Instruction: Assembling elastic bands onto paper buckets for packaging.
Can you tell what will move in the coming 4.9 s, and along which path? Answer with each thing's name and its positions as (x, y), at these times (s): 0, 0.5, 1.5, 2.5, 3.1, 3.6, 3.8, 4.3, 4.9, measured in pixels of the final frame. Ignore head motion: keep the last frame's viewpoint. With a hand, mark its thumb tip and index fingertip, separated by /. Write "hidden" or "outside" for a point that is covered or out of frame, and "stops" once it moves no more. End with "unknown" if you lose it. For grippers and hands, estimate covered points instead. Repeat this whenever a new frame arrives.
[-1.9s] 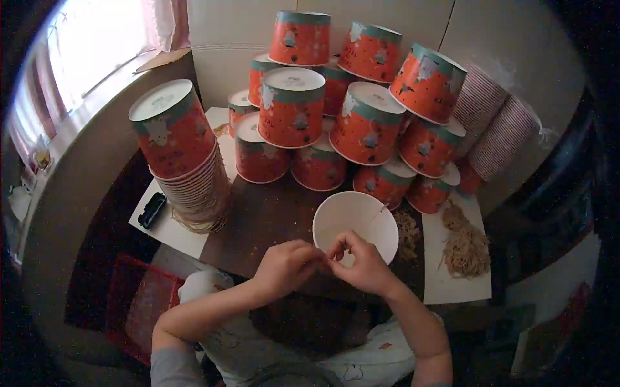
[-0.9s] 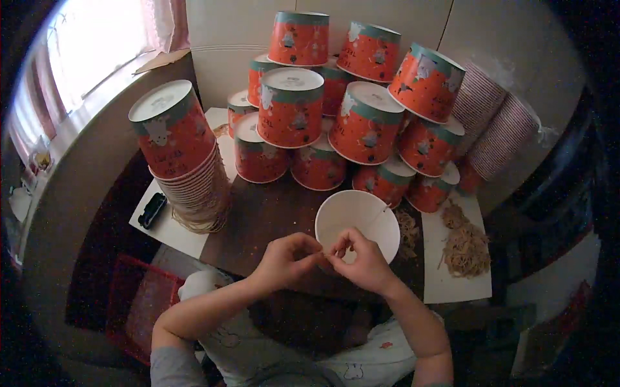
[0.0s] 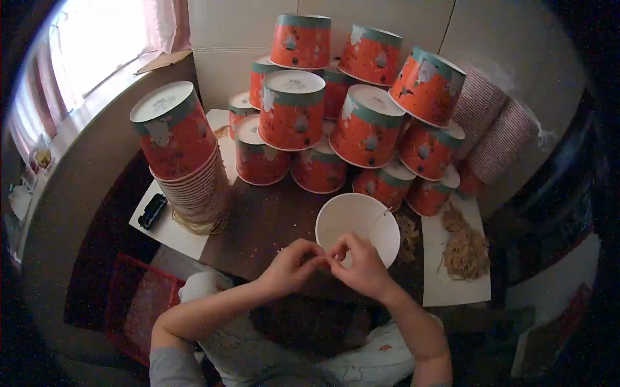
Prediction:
orange paper bucket with green band: (357, 228) (359, 230) (361, 232) (357, 235) (359, 235) (359, 237) (359, 237) stops
right hand: (329, 260)/(337, 251) (336, 258)/(341, 251) (335, 262)/(337, 257) (340, 262)/(341, 257) (338, 260)/(340, 254) (337, 262)/(338, 256) (337, 265)/(339, 260) (342, 260)/(342, 257) (336, 259)/(340, 248)

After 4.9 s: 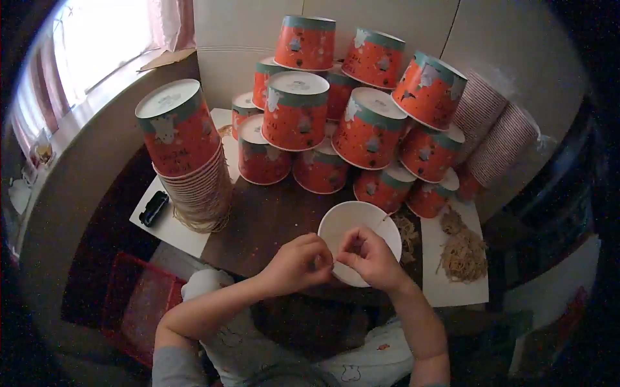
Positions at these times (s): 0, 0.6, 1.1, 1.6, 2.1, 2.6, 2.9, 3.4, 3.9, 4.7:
orange paper bucket with green band: (359, 242) (359, 242) (361, 242) (353, 235) (360, 237) (355, 234) (360, 240) (334, 164) (169, 79) (173, 124)
thin tan elastic band: (335, 260) (340, 261) (343, 262) (357, 252) (364, 254) (366, 257) (390, 259) (296, 277) (164, 176) hidden
left hand: (327, 267)/(327, 260) (329, 272)/(327, 263) (328, 272)/(329, 267) (326, 270)/(330, 264) (324, 279)/(337, 270) (328, 261)/(324, 250) (326, 234)/(313, 239) (284, 211)/(279, 214) (135, 113)/(130, 113) (148, 116)/(143, 100)
right hand: (337, 258)/(340, 247) (349, 251)/(356, 242) (349, 252)/(357, 242) (368, 232)/(373, 224) (368, 229)/(374, 225) (399, 243)/(403, 239) (364, 299)/(369, 278) (319, 335)/(317, 319) (180, 212)/(171, 192) (204, 305)/(190, 292)

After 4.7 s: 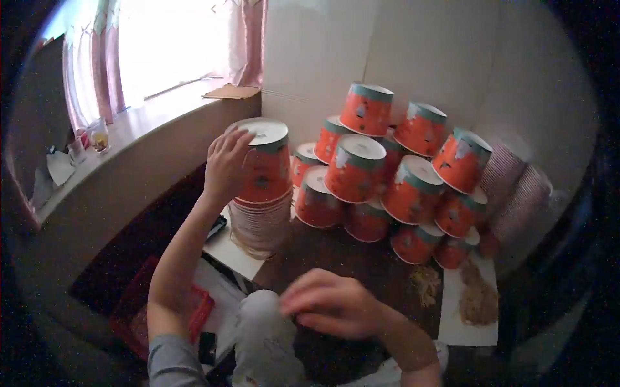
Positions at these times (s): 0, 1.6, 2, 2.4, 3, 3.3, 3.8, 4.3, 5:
orange paper bucket with green band: (356, 169) (391, 241) (402, 282) (386, 286) (372, 293) (373, 295) (372, 311) (379, 330) (368, 338)
left hand: (242, 151)/(241, 135) (340, 220)/(344, 221) (362, 258)/(365, 263) (353, 241)/(360, 249) (363, 259)/(359, 253) (362, 260)/(361, 253) (367, 287)/(374, 277) (375, 310)/(383, 302) (365, 315)/(374, 308)

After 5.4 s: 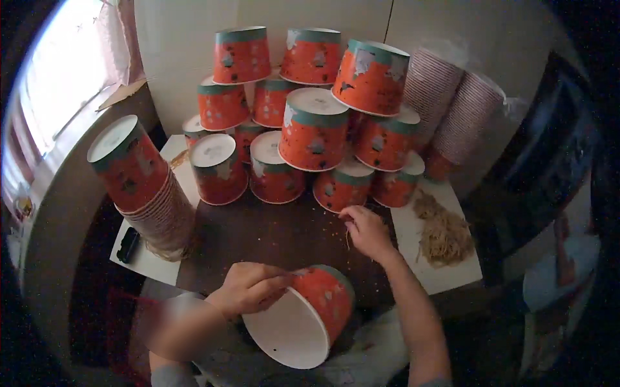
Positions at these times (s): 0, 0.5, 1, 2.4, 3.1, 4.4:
orange paper bucket with green band: (300, 315) (297, 276) (308, 263) (326, 271) stops
thin tan elastic band: hidden hidden (382, 191) (294, 257) (292, 257) (287, 259)
left hand: (286, 289)/(290, 284) (260, 249)/(256, 241) (266, 247)/(263, 237) (271, 265)/(280, 259) (273, 268)/(280, 257) (277, 262)/(280, 255)
right hand: (346, 223)/(347, 217) (355, 238)/(349, 232) (380, 185)/(382, 182) (295, 257)/(299, 252) (291, 256)/(299, 253) (291, 261)/(294, 258)

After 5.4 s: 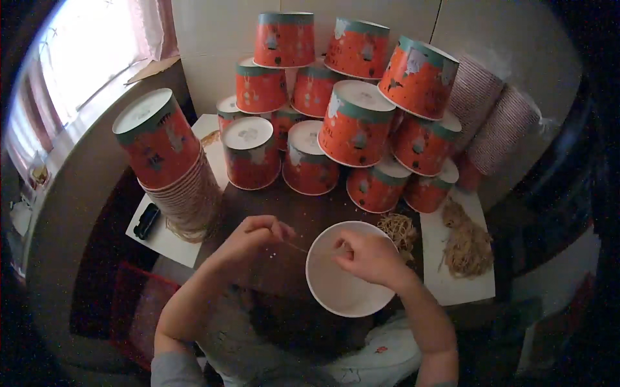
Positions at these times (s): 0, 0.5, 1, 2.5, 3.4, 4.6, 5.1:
thin tan elastic band: (300, 249) (317, 244) (316, 236) (306, 252) stops
left hand: (279, 240)/(284, 241) (312, 237)/(315, 235) (315, 245)/(313, 246) (306, 247)/(297, 240) (294, 247)/(293, 240) (301, 251)/(302, 241) (302, 252)/(303, 244)
right hand: (337, 258)/(340, 245) (342, 244)/(330, 246) (328, 245)/(324, 239) (312, 254)/(311, 235) (311, 252)/(313, 246) stops

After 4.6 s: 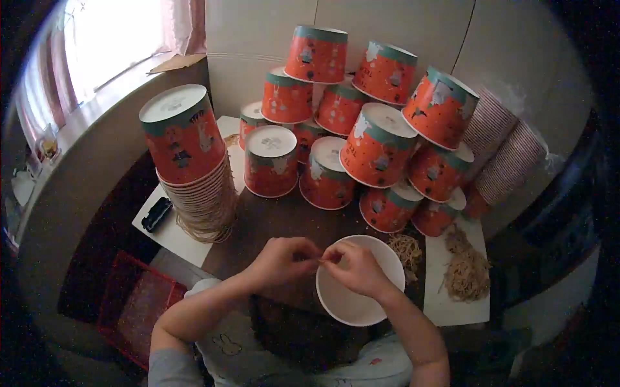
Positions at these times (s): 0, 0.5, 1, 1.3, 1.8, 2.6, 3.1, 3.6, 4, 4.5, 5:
right hand: (326, 263)/(329, 257) (327, 263)/(328, 257) (327, 263)/(328, 257) (332, 263)/(330, 255) (340, 267)/(338, 249) (344, 269)/(346, 245) (322, 266)/(327, 257) (325, 262)/(328, 257) stops

